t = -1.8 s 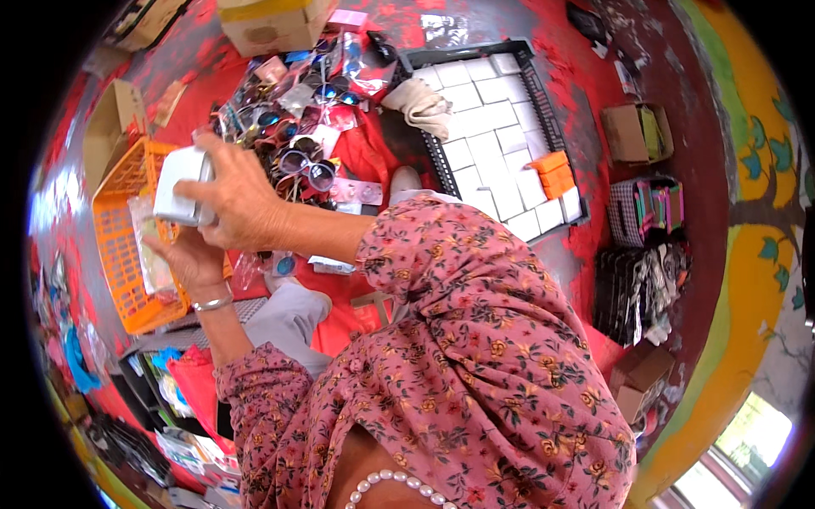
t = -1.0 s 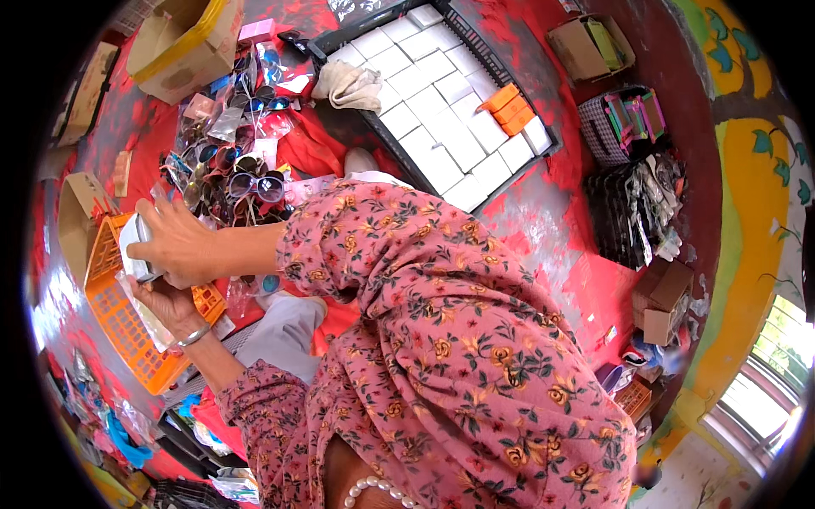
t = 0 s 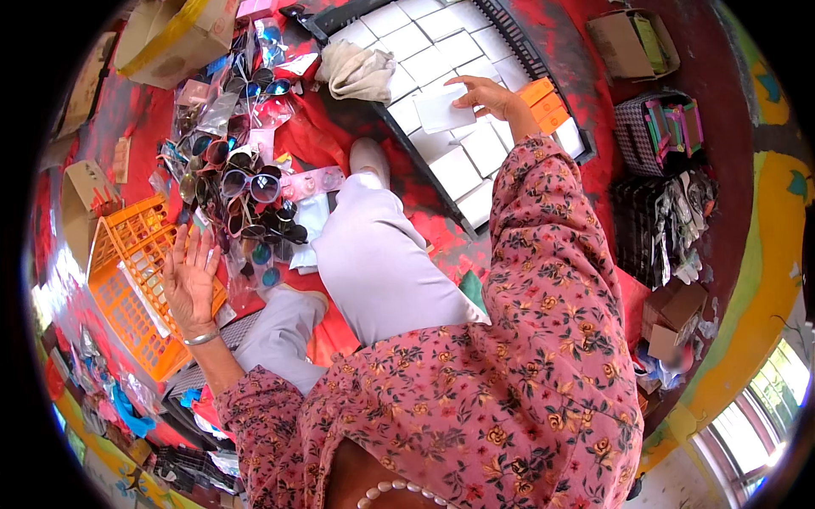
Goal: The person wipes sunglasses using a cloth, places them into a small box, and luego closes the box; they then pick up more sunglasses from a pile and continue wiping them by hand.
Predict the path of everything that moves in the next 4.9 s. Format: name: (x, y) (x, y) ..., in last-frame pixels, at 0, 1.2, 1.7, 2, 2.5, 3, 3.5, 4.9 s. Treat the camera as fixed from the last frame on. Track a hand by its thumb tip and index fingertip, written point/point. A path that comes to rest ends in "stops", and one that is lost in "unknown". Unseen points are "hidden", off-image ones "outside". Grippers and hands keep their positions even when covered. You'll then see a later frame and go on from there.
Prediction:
small white box: (443, 108) (430, 124) stops
beige wiping cloth: (357, 71) (357, 71) (357, 71) (328, 67) (338, 68) (190, 167) (191, 252) (178, 301)
left hand: (167, 255)/(185, 227) (159, 265)/(170, 240) (154, 273)/(158, 263) (163, 276)/(167, 263) (168, 270)/(172, 256) (176, 231)/(200, 207) (180, 234)/(185, 220) (155, 298)/(158, 271)
right hand: (454, 104)/(447, 86) (430, 124)/(436, 101) (284, 100)/(287, 92) (322, 108)/(314, 82) (371, 75)/(367, 58) (196, 146)/(196, 137) (189, 237)/(179, 211) (191, 214)/(188, 184)

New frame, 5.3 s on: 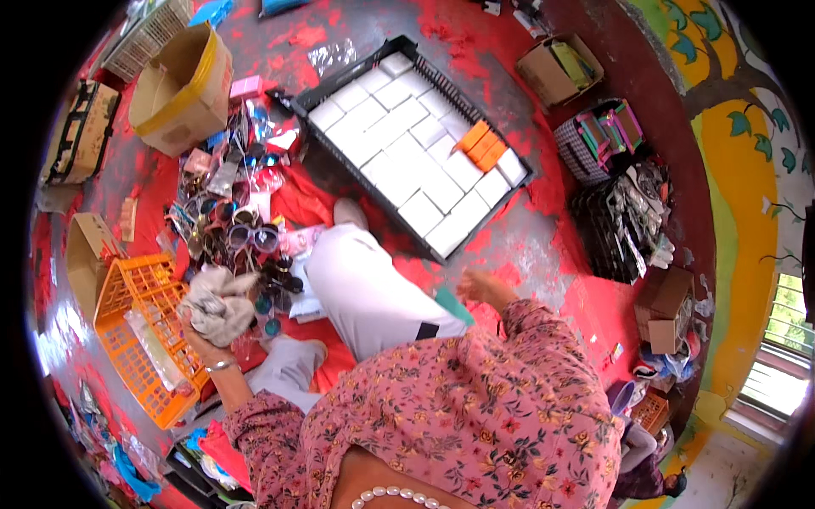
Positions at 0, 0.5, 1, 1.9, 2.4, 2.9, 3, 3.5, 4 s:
beige wiping cloth: (220, 303) (240, 314) (244, 303) (240, 294) (240, 283) (243, 293) (242, 295) (248, 297) (250, 291)
black crate of white boxes: (414, 146) (412, 150) (423, 144) (432, 126) (426, 116) (427, 106) (433, 101) (442, 91) (445, 94)
left hand: (184, 311)/(193, 293) (202, 322)/(210, 307) (208, 304)/(219, 293) (208, 309)/(219, 295) (218, 299)/(223, 284) (217, 307)/(223, 295) (216, 309)/(223, 296) (211, 313)/(220, 300) (216, 306)/(224, 295)
right hand: (464, 269)/(463, 279) (439, 264)/(431, 264) (433, 266)/(433, 265) (522, 205)/(520, 216) (377, 141)/(360, 150) (392, 112)/(371, 118) (400, 94)/(379, 97) (430, 127)/(418, 128) (443, 129)/(428, 134)

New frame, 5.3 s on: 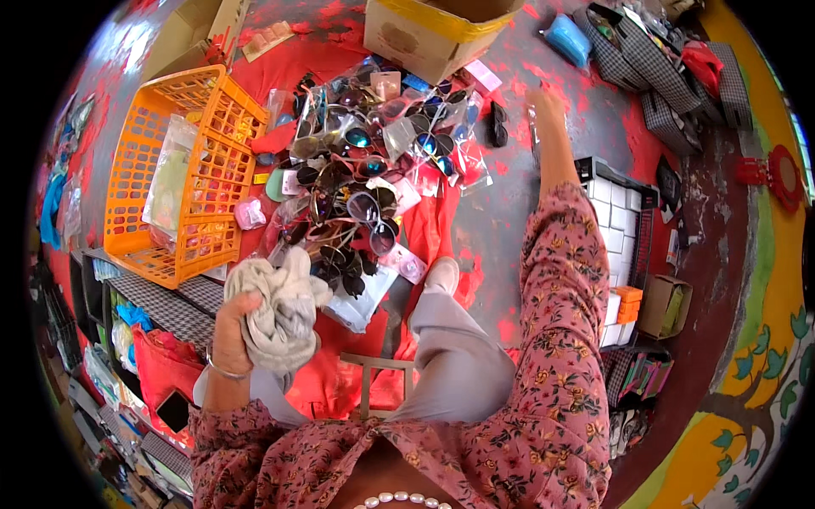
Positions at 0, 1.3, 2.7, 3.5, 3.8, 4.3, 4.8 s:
beige wiping cloth: (280, 309) (283, 299) (279, 299) (289, 306) (292, 317) (505, 209) (493, 244)
cardboard box with yellow tape: (436, 31) (454, 0) (539, 285) (549, 308) stops
left hand: (252, 297)/(272, 270) (274, 290)/(284, 263) (239, 276)/(255, 254) (265, 306)/(266, 265) (243, 290)/(289, 278) (347, 233)/(348, 237) (378, 229)/(361, 225)
right hand: (524, 90)/(524, 92) (451, 64)/(448, 57) (541, 364)/(539, 362) (549, 321)/(566, 262) (308, 355)/(280, 295) (478, 197)/(514, 165) (515, 225)/(543, 193)

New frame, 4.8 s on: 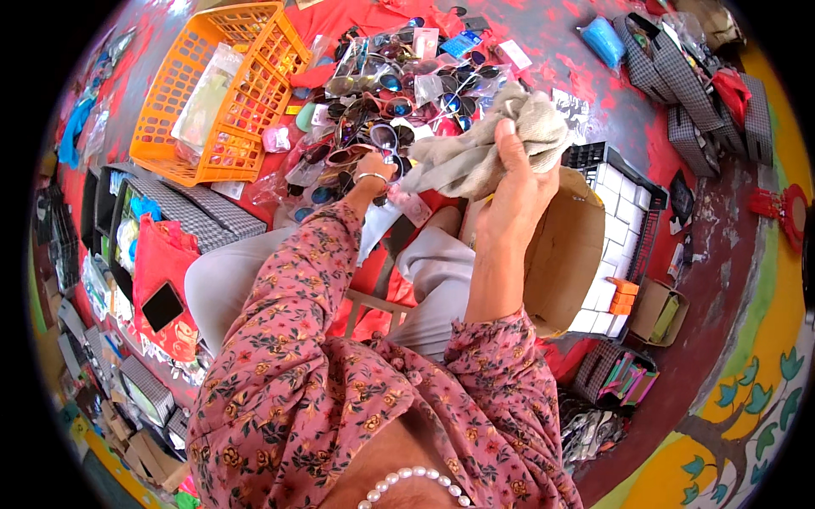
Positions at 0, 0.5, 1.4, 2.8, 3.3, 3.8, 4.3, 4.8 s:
beige wiping cloth: (497, 144) (503, 126) (381, 96) (371, 153) (398, 139) (439, 135) (377, 154) (338, 179)
lavender-framed round sunglasses: (390, 149) (307, 97) (361, 145) (323, 122) (324, 112) (309, 118) (331, 125) (312, 115)
left hand: (399, 166)/(385, 162) (306, 123)/(311, 107) (362, 160)/(369, 136) (300, 95)/(345, 106) (301, 100)/(330, 103) (297, 111)/(326, 112) (325, 119)/(342, 125) (305, 108)/(331, 114)
right hand: (516, 125)/(543, 114) (513, 107)/(538, 96) (375, 116)/(407, 82) (369, 109)/(366, 110) (433, 90)/(408, 90) (448, 105)/(444, 98) (361, 155)/(372, 131) (342, 206)/(321, 167)

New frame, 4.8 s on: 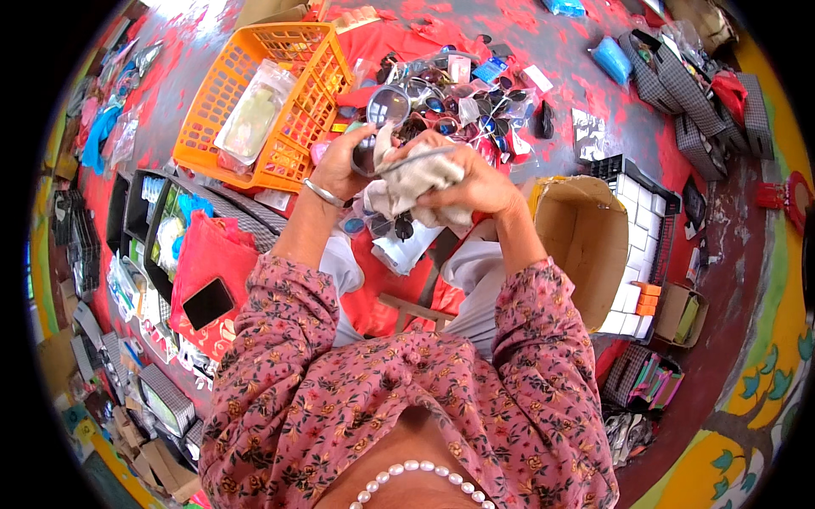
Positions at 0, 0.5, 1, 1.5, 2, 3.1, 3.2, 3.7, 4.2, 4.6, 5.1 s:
beige wiping cloth: (418, 181) (447, 152) (452, 131) (421, 132) (414, 131) (432, 181) (419, 192) (399, 185) (399, 180) (399, 201) (443, 159)
lavender-framed round sunglasses: (379, 129) (396, 133) (403, 149) (408, 168) (400, 166) (380, 117) (392, 114) (387, 121) (428, 126) (389, 97) (407, 120)
left hand: (372, 122)/(394, 129) (379, 123)/(398, 131) (399, 142)/(413, 126) (407, 174)/(424, 133) (394, 168)/(413, 124) (374, 111)/(391, 96) (380, 115)/(396, 100) (363, 111)/(403, 118) (405, 147)/(417, 134) (377, 129)/(391, 116) (381, 122)/(398, 115)
right hand: (421, 205)/(402, 170) (449, 161)/(440, 125) (460, 139)/(465, 103) (430, 152)/(430, 125) (428, 156)/(415, 127) (433, 162)/(420, 140) (421, 169)/(403, 146) (406, 204)/(391, 175) (407, 199)/(389, 168) (426, 220)/(388, 183) (440, 166)/(442, 142)

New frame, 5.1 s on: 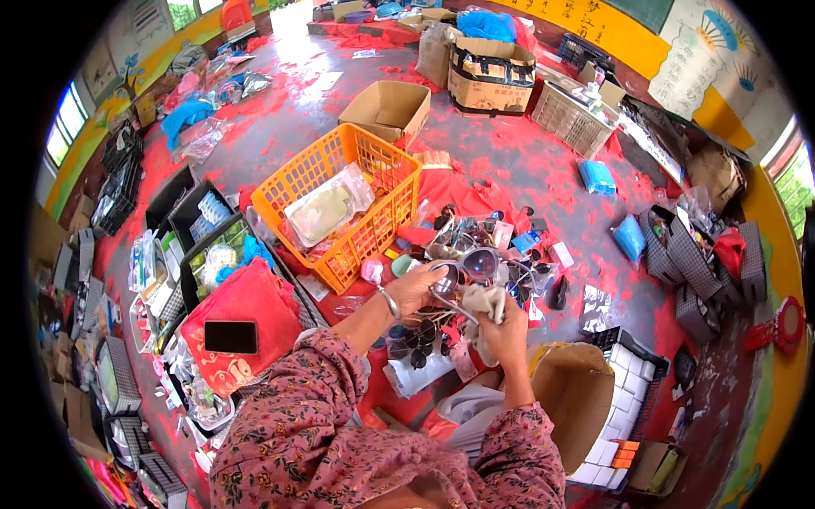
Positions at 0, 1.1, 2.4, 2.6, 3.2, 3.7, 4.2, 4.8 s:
beige wiping cloth: (483, 309) (456, 289) (493, 293) (472, 290) (508, 301) (498, 305) (503, 307) (502, 292)
lavender-framed round sunglasses: (463, 272) (483, 276) (461, 275) (462, 271) (470, 277) (441, 253) (471, 286) (467, 286)
left hand: (446, 268)/(457, 266) (447, 269)/(467, 276) (443, 269)/(459, 272) (443, 270)/(458, 271) (453, 288)/(462, 266) (436, 271)/(452, 255) (468, 309)/(475, 292) (459, 317)/(470, 281)
right hand: (479, 314)/(485, 297) (459, 304)/(465, 284) (485, 291)/(491, 282) (467, 300)/(474, 288) (514, 286)/(516, 278) (502, 289)/(502, 279) (497, 285)/(500, 284) (493, 287)/(513, 289)

